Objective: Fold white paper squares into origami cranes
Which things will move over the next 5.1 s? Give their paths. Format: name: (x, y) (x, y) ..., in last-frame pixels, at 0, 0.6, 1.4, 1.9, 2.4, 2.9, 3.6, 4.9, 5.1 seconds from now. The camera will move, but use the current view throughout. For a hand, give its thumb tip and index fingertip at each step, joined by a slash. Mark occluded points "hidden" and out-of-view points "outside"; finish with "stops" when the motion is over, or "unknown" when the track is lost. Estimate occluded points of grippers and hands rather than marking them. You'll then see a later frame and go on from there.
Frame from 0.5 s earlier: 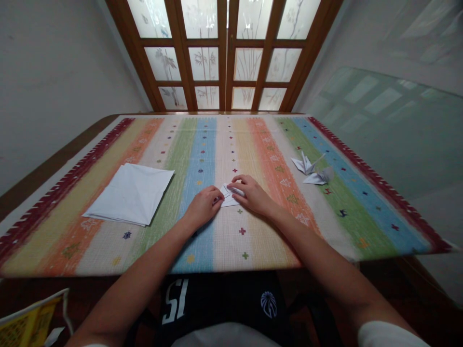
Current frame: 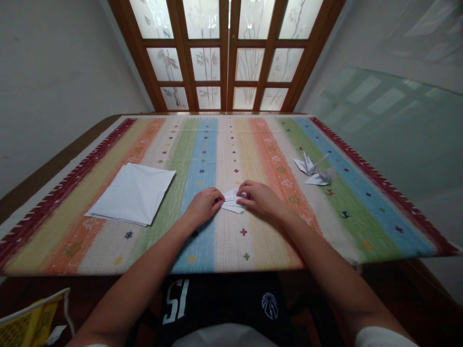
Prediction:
white origami crane: (231, 200) (231, 202) (234, 202) (236, 204) (236, 206) (238, 204) (242, 200) (235, 206) (233, 206)
left hand: (221, 201)/(224, 203) (220, 202)/(224, 200) (226, 205)/(233, 208) (227, 206)/(232, 208) (226, 205)/(233, 208) (223, 209)/(233, 204) (226, 203)/(232, 201) (228, 207)/(230, 199) (226, 206)/(227, 198)
right hand: (238, 201)/(237, 199) (238, 202)/(233, 200) (238, 202)/(236, 201) (238, 205)/(235, 201) (237, 212)/(234, 208) (238, 214)/(229, 201) (243, 191)/(231, 200) (245, 206)/(237, 197) (244, 201)/(238, 203)

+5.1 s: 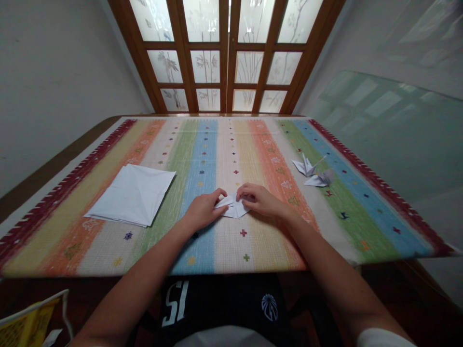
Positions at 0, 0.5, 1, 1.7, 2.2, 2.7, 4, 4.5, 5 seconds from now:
left hand: (226, 207)/(226, 200) (225, 208)/(228, 210) (226, 210)/(224, 213) (222, 208)/(223, 209) (222, 209)/(226, 211) (224, 209)/(228, 211) (227, 205)/(229, 206) stops
right hand: (244, 203)/(237, 204) (237, 212)/(232, 214) (235, 210)/(237, 213) (235, 209)/(229, 208) (235, 209)/(233, 211) (236, 216)/(233, 208) (236, 203)/(233, 205) (238, 205)/(232, 204) (238, 200)/(236, 195)

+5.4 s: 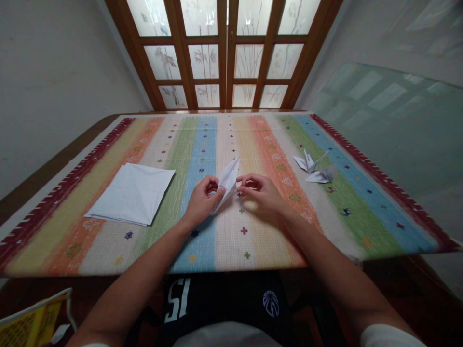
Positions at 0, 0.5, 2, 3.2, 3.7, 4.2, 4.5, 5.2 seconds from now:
left hand: (226, 190)/(219, 188) (232, 197)/(225, 188) (229, 192)/(223, 189) (229, 192)/(229, 184) (232, 195)/(230, 195) (229, 193)/(223, 194) (228, 193)/(229, 193) (228, 192)/(226, 189)
right hand: (239, 188)/(244, 188) (232, 192)/(232, 195) (231, 195)/(239, 184) (232, 196)/(234, 195) (231, 196)/(240, 188) (234, 193)/(235, 193) (234, 198)/(235, 195) (235, 191)/(237, 189)

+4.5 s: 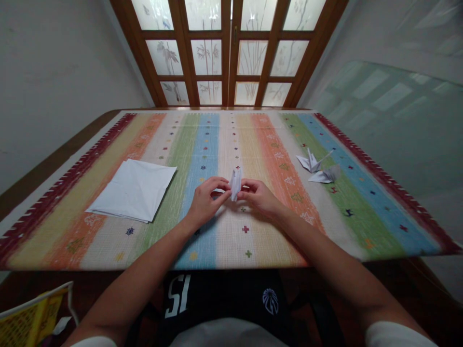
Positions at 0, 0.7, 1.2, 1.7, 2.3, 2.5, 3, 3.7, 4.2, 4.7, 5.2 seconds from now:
white origami crane: (236, 184) (233, 180) (232, 184) (229, 180) (231, 188) stops
left hand: (230, 191)/(230, 192) (230, 190)/(227, 187) (229, 191)/(225, 184) (234, 194)/(233, 187) (231, 197)/(233, 189) (229, 198)/(232, 191) (233, 200)/(233, 191) stops
right hand: (236, 196)/(237, 194) (237, 189)/(238, 187) (235, 190)/(241, 180) (232, 193)/(236, 188) (236, 189)/(237, 183) (236, 190)/(237, 186) (237, 186)/(239, 186) (238, 187)/(240, 189) (237, 188)/(239, 189) (235, 192)/(235, 187) (236, 190)/(235, 191)

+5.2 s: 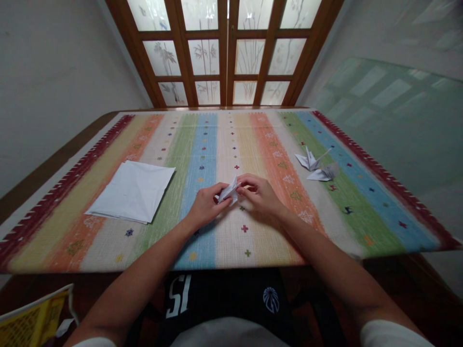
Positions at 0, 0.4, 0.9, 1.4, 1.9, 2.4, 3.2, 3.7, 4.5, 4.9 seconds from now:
left hand: (232, 200)/(233, 193) (228, 196)/(228, 190) (233, 193)/(229, 195) (227, 184)/(220, 191) (222, 180)/(218, 186) (217, 186)/(211, 186) (225, 184)/(213, 183) (225, 189)/(215, 184) (226, 189)/(221, 186) (226, 190)/(226, 193)
right hand: (235, 190)/(234, 190) (232, 189)/(242, 188) (233, 191)/(237, 194) (237, 184)/(237, 186) (239, 181)/(239, 181) (236, 189)/(236, 180) (242, 180)/(242, 179) (244, 185)/(244, 179) (246, 182)/(245, 189) (240, 190)/(238, 194)

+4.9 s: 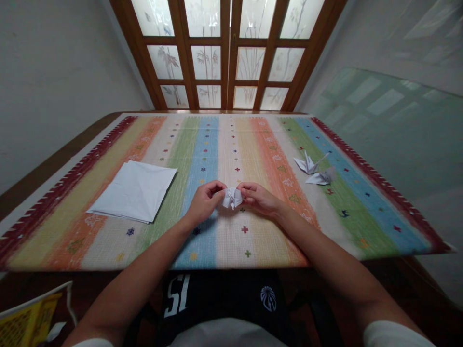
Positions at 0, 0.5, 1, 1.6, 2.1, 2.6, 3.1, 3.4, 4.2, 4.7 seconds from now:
white origami crane: (232, 197) (231, 197) (232, 196) (234, 192) (238, 190) (259, 174) (343, 174) (319, 180) (321, 185) (321, 185)
white paper square: (137, 191) (137, 191) (137, 191) (137, 191) (137, 191) (137, 191) (137, 191) (136, 191) (214, 183) (225, 185)
left hand: (227, 192)/(226, 194) (229, 188)/(225, 193) (232, 195)/(226, 191) (231, 199)/(228, 186) (228, 190)/(227, 186) (228, 190)/(227, 185) (202, 183)/(206, 176) (178, 184)/(172, 168) (226, 201)/(236, 194) (218, 187)/(225, 186)
right hand: (240, 191)/(238, 195) (240, 192)/(237, 196) (243, 188)/(240, 192) (246, 193)/(243, 182) (250, 186)/(248, 178) (272, 163)/(277, 161) (360, 169)/(367, 157) (331, 177)/(328, 171) (250, 190)/(237, 182) (253, 192)/(246, 194)

